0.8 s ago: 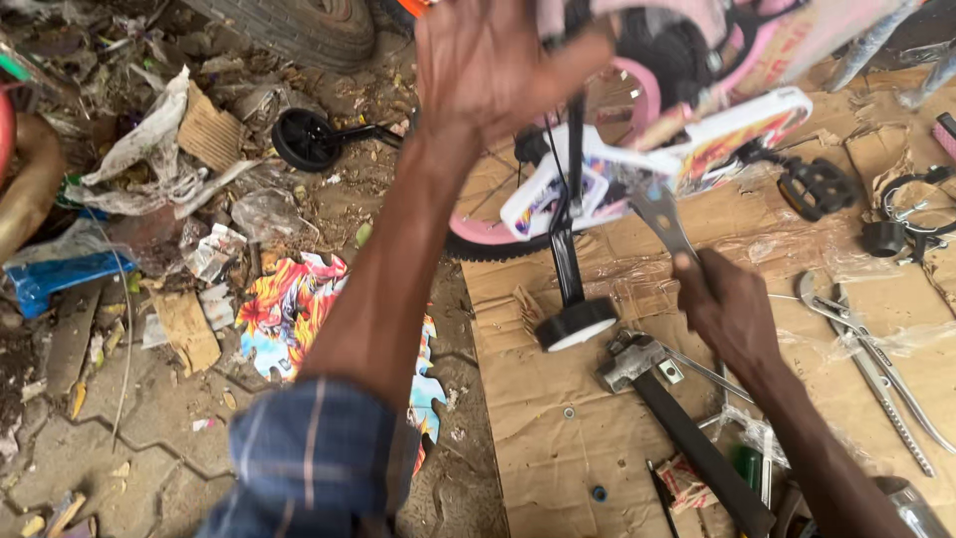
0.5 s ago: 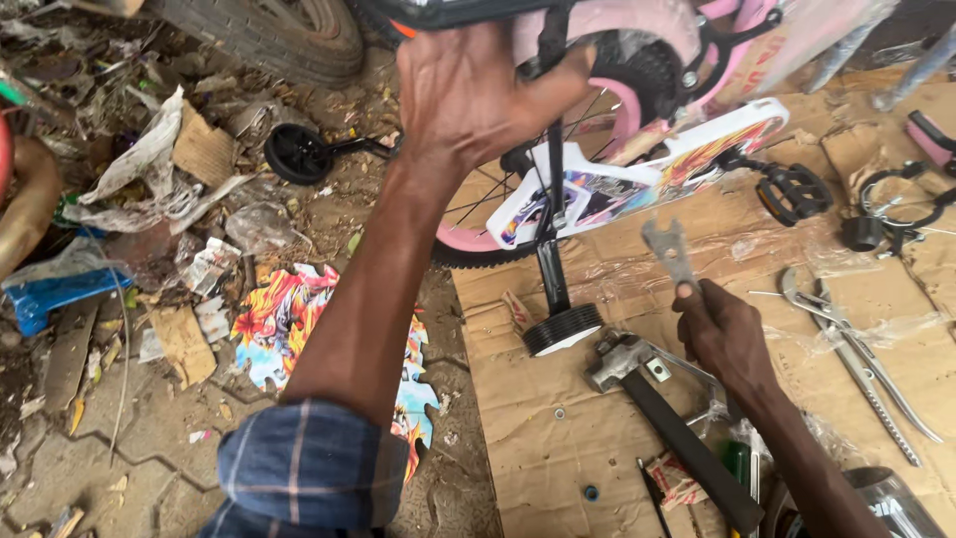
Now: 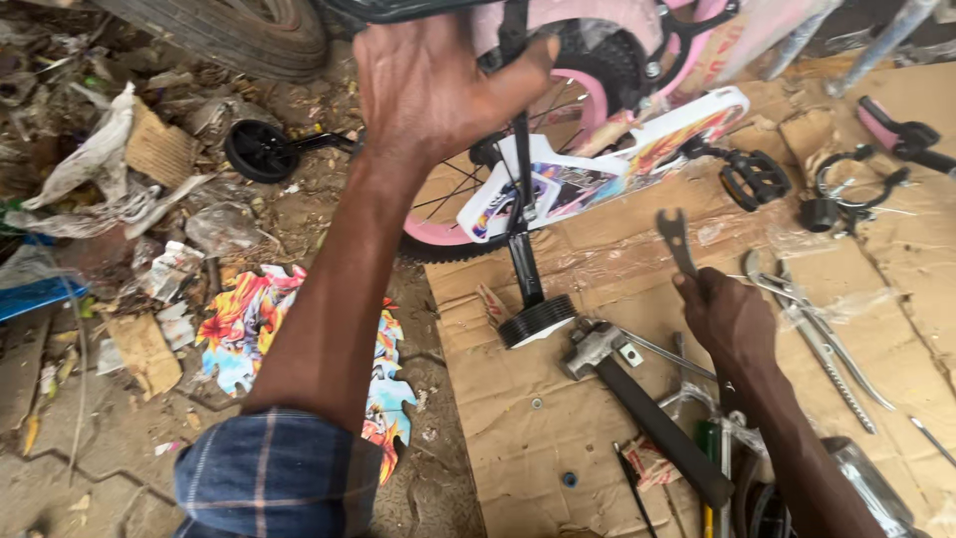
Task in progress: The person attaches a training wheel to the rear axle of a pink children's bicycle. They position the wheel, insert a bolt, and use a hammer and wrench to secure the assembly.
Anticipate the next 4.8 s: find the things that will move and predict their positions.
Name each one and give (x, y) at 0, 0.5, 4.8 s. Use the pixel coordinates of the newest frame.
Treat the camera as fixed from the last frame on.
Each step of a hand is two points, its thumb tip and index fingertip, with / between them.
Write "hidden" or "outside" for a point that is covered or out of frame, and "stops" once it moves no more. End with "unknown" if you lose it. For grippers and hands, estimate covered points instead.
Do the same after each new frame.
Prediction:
flat grey multi-size spanner: (705, 306) (727, 311) (736, 326)
bent chrome socket wrench: (672, 357) hidden (652, 139)
right hand: (685, 280)/(697, 291) (668, 303)/(665, 299) (588, 213)/(551, 204)

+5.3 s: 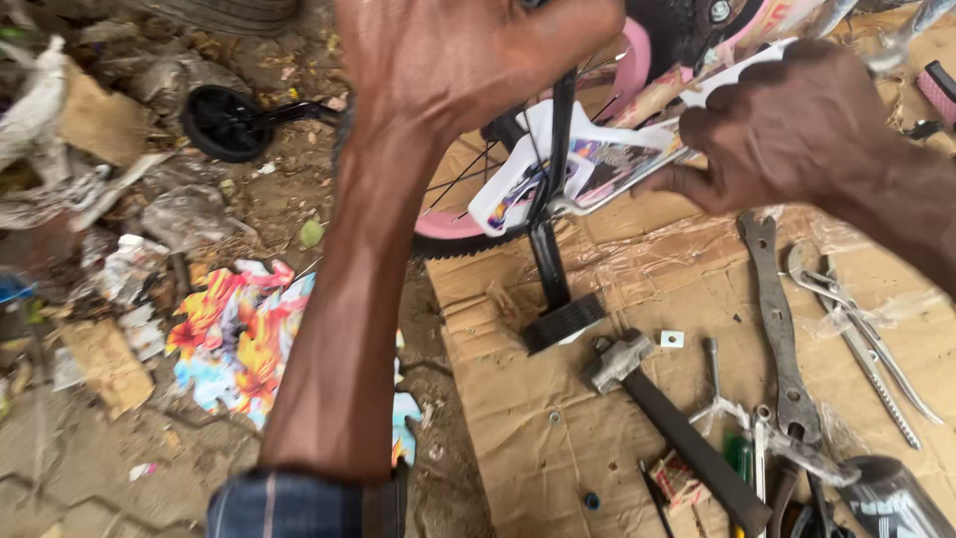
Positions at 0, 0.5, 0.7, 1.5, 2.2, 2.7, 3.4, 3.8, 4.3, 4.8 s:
pink children's bicycle with training wheels: hidden (667, 60) (653, 73) (660, 75) (663, 44) (677, 33) (721, 34) (692, 43) (672, 73) (637, 83)
bent chrome socket wrench: (717, 131) (628, 240) (617, 293) (660, 219) (708, 135) (655, 181) (739, 319) (741, 308) stops
right hand: (679, 189)/(755, 149) (599, 236)/(600, 244) (586, 265)/(580, 254) (596, 210)/(642, 230) (671, 188)/(752, 144) (628, 214)/(656, 217) (703, 235)/(692, 236) outside outside outside

